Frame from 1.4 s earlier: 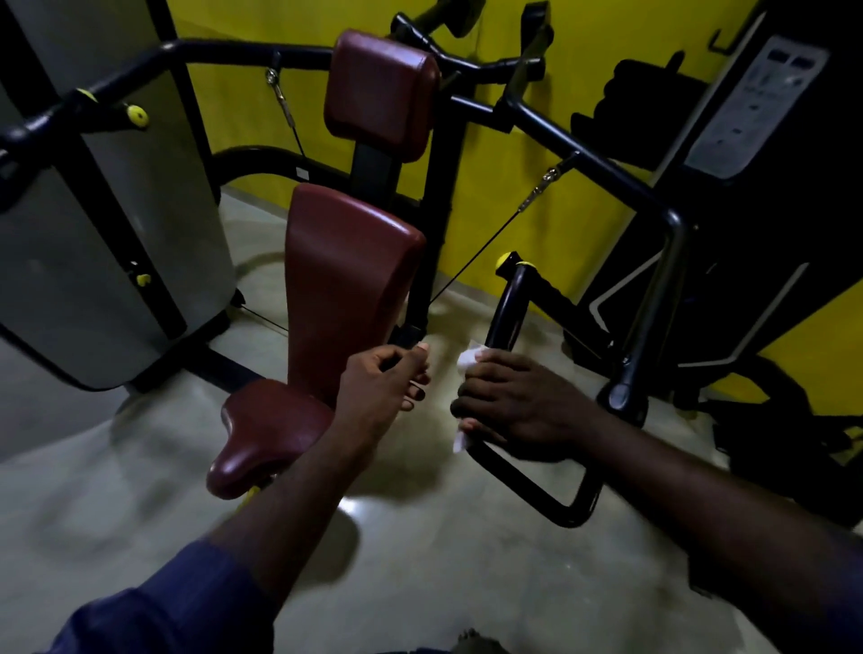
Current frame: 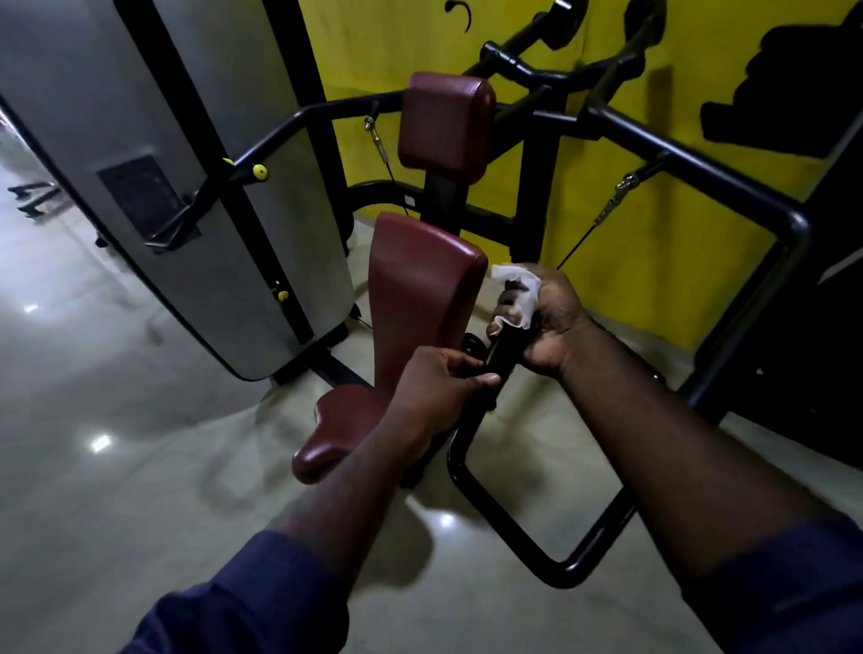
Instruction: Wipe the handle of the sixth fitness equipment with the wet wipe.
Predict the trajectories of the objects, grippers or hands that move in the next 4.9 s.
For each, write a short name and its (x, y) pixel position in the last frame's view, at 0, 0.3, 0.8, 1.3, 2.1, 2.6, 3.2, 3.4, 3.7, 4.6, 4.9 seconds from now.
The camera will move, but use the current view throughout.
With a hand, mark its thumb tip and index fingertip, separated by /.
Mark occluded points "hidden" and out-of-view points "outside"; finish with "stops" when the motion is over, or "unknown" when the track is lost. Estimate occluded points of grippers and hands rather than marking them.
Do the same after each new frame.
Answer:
white wet wipe: (519, 293) (504, 307) (525, 280) (492, 329) (447, 414) (448, 473) (495, 527) (463, 463) (434, 482) (544, 565) (528, 560)
left hand: (496, 382)/(493, 377) (485, 387)/(456, 383) (418, 375)/(413, 382) (445, 334)/(452, 355) (551, 341)/(532, 354) (552, 336)/(523, 352) (546, 339)/(533, 353) (509, 354)/(514, 382) (443, 367)/(457, 387) (515, 394)/(486, 415) (495, 407)/(471, 412)
right hand: (502, 270)/(491, 285) (507, 280)/(492, 289) (535, 283)/(505, 287) (492, 324)/(476, 351) (453, 375)/(442, 378) (443, 399)/(448, 417) (479, 522)/(507, 495) (419, 493)/(464, 443) (451, 520)/(443, 469) (582, 577)/(579, 533) (522, 599)/(547, 561)

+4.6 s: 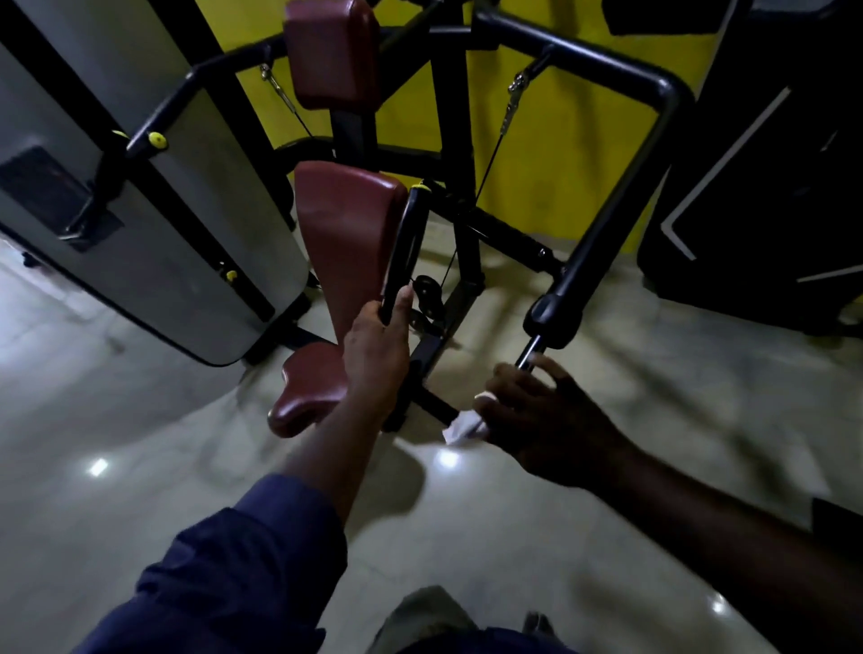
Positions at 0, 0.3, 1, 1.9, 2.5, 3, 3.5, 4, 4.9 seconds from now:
white wet wipe: (467, 425) (451, 423) (498, 390) (388, 290) (384, 218) (426, 224) (424, 190) (416, 185) (425, 197)
left hand: (411, 284)/(400, 315) (406, 305)/(389, 317) (402, 328)/(386, 324) (331, 365)/(368, 360) (364, 207)/(403, 225) (412, 173)/(407, 216) (412, 175)/(413, 229) (419, 169)/(413, 228) (419, 168)/(425, 217)
right hand: (497, 425)/(494, 394) (450, 453)/(468, 420) (493, 417)/(518, 367) (404, 276)/(389, 269) (397, 214)/(405, 214) (408, 200)/(413, 211) (427, 205)/(412, 186) (430, 228)/(417, 175) (421, 206)/(429, 219)

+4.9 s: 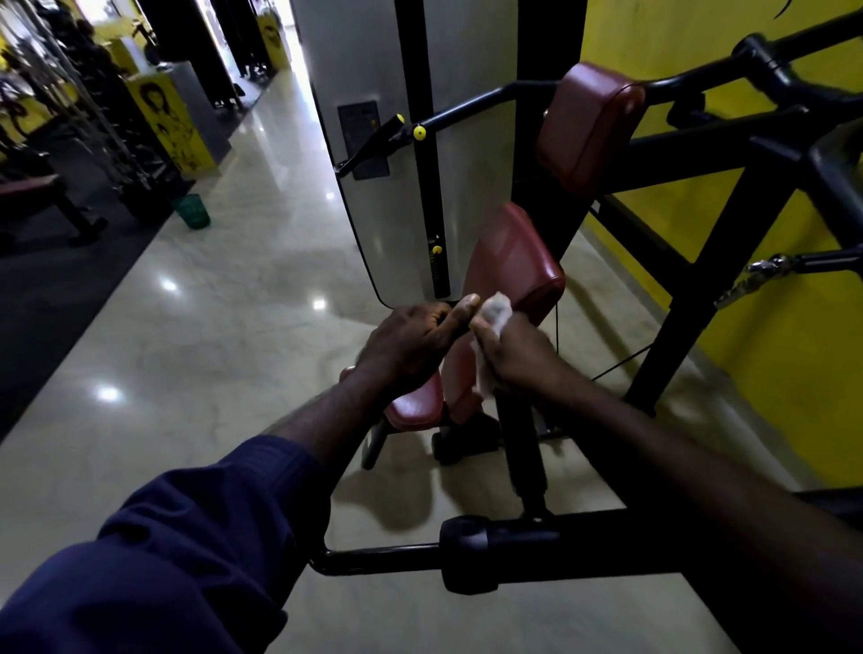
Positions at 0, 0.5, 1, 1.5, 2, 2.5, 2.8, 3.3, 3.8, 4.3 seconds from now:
white wet wipe: (492, 321) (500, 355) (460, 300) (478, 298) (510, 379) (499, 346) (504, 365) (484, 322) (513, 410) (518, 431)
left hand: (475, 296)/(459, 341) (475, 296)/(461, 335) (477, 300)/(454, 346) (473, 298)/(455, 338) (473, 299)/(452, 340) (472, 302)/(457, 341) (473, 302)/(457, 343) (443, 300)/(449, 331) (467, 305)/(454, 336) (462, 312)/(448, 336)
right hand: (475, 326)/(483, 343) (477, 355)/(497, 366) (477, 322)/(472, 310) (472, 310)/(478, 312) (485, 360)/(488, 410) (481, 376)/(490, 381) (482, 379)/(505, 365) (468, 297)/(464, 317) (456, 437)/(494, 439) (475, 461)/(508, 452)

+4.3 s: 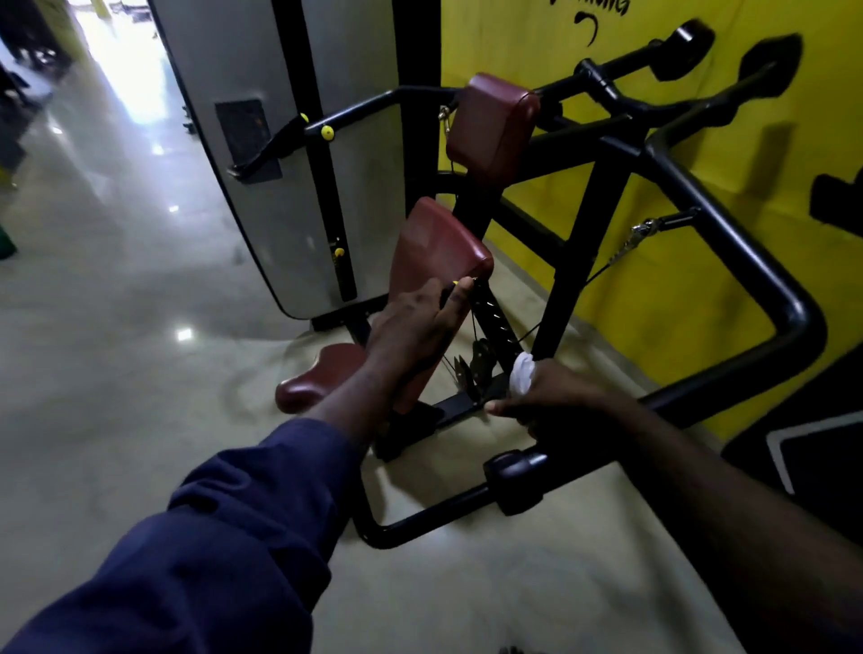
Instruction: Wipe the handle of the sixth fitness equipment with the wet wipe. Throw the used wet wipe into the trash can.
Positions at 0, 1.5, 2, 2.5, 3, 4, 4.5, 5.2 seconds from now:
white wet wipe: (520, 375) (492, 247) (256, 290) outside outside outside outside outside
left hand: (466, 282)/(445, 308) (450, 280)/(441, 305) (61, 302)/(79, 334) outside outside outside outside outside
right hand: (488, 410)/(517, 393) (490, 242)/(476, 259) (149, 276)/(155, 274) outside outside outside outside outside

